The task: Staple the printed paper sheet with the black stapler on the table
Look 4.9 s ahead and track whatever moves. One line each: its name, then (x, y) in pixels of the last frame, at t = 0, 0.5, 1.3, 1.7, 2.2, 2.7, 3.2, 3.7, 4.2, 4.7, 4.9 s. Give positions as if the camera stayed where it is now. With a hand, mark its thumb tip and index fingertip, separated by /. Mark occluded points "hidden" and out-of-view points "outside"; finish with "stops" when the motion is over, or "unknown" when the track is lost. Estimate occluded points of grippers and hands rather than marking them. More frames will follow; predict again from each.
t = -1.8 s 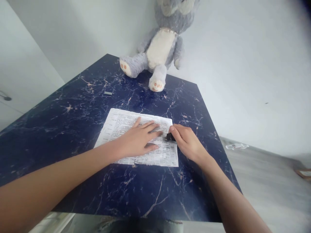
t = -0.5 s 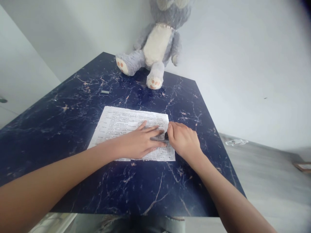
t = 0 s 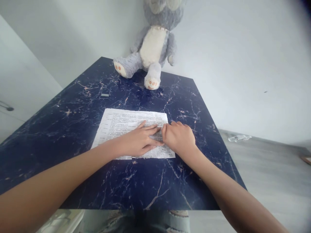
black stapler: (164, 134) (177, 130) (184, 132) stops
left hand: (155, 147)/(165, 147) (153, 146)/(162, 146) (153, 146)/(162, 139) (153, 144)/(158, 139) (153, 139)/(155, 137) (147, 129)/(153, 129) (138, 127)/(152, 129) (135, 127)/(151, 128) (130, 121)/(142, 120) (132, 116)/(139, 115) (136, 117)/(138, 111)
right hand: (166, 127)/(169, 133) (178, 120)/(179, 132) (186, 115)/(184, 124) stops

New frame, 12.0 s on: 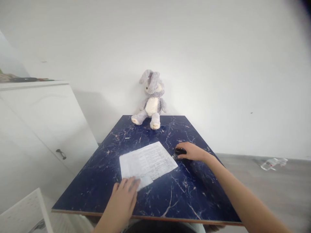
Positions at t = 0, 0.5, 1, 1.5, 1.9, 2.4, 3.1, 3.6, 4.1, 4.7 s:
black stapler: (182, 153) (182, 149) (183, 149) (177, 151) (181, 150) (179, 152) (180, 153) (179, 153) (175, 153) (180, 153)
left hand: (136, 193)/(143, 182) (151, 180)/(156, 168) (162, 155)/(163, 148) (167, 160)/(169, 155) (166, 160)/(170, 158) (168, 159)/(171, 158) (168, 166)/(175, 161) stops
right hand: (179, 158)/(176, 151) (181, 148)/(179, 143) (180, 149)/(178, 144) (175, 152)/(172, 146) (179, 150)/(176, 144) (177, 153)/(173, 147) (181, 142)/(177, 148) (179, 142)/(176, 147) (173, 147)/(175, 151) (179, 141)/(175, 144)

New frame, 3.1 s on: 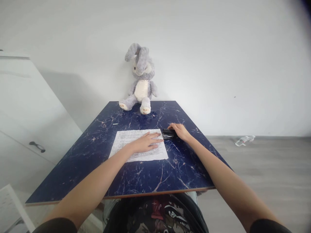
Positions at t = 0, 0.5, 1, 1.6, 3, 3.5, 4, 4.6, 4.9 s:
black stapler: (170, 135) (169, 134) (165, 135) (170, 134) (171, 133) (171, 133) (169, 133) (160, 131) (159, 131)
left hand: (158, 147)/(165, 141) (159, 146)/(165, 141) (160, 146)/(166, 141) (161, 146)/(166, 141) (153, 135)/(155, 134) (149, 132)/(154, 132) (147, 127)/(150, 126) (148, 128)/(152, 128) (149, 129)/(152, 129)
right hand: (171, 123)/(167, 130) (169, 123)/(166, 129) (163, 129)/(165, 133) (169, 122)/(165, 126) (176, 118)/(174, 126) (176, 118)/(174, 126) (171, 138)/(172, 135) (166, 131)/(161, 130) (166, 132)/(159, 131)

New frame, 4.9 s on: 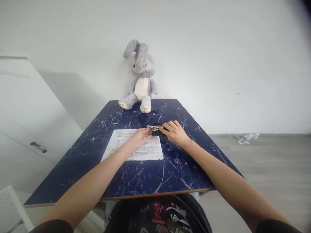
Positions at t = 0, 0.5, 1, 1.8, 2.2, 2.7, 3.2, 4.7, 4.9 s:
black stapler: (160, 129) (168, 127) (164, 132) (167, 134) (167, 134) (164, 132) (164, 132) (164, 136) (164, 135)
strip of staples: (115, 123) (115, 123) (115, 123) hidden hidden (142, 127) (148, 129) hidden hidden
left hand: (150, 127)/(152, 128) (149, 124)/(151, 127) (161, 138)/(155, 144) (119, 120)/(119, 123) (117, 125)/(118, 125) (142, 125)/(146, 127) (149, 130)/(150, 130) (155, 139)/(155, 137) (155, 139)/(155, 137)
right hand: (166, 131)/(159, 129) (166, 130)/(169, 128) (162, 134)/(159, 128) (182, 122)/(182, 123) (178, 122)/(181, 124) (167, 128)/(163, 125) (165, 132)/(164, 131) (164, 137)/(163, 135) (164, 138)/(162, 134)

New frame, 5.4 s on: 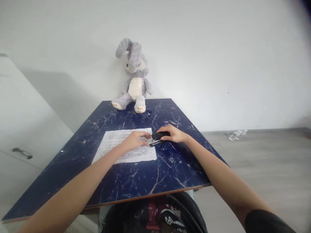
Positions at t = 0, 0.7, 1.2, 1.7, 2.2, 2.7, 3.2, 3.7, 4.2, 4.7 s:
printed paper sheet: (126, 145) (126, 145) (127, 147) (128, 152) stops
black stapler: (160, 137) (169, 131) (170, 135) (168, 138) (168, 138) (165, 135) (167, 137) (168, 139) (172, 143) (172, 143)
strip of staples: hidden hidden hidden (169, 123) (152, 129) (122, 120) (109, 121) (138, 130) (154, 134) (169, 127)
left hand: (149, 145)/(151, 138) (142, 137)/(143, 133) (145, 140)/(144, 132) (148, 141)/(147, 136) (151, 137)/(151, 128) (123, 121)/(123, 122) (109, 122)/(109, 124) (137, 128)/(138, 128) (153, 134)/(155, 135) (145, 141)/(149, 143)
right hand: (161, 139)/(156, 135) (168, 132)/(167, 130) (171, 135)/(167, 133) (175, 125)/(172, 124) (155, 130)/(156, 128) (157, 137)/(156, 133) (164, 140)/(163, 138) (165, 144)/(166, 140) (156, 134)/(154, 130) (170, 128)/(170, 128)

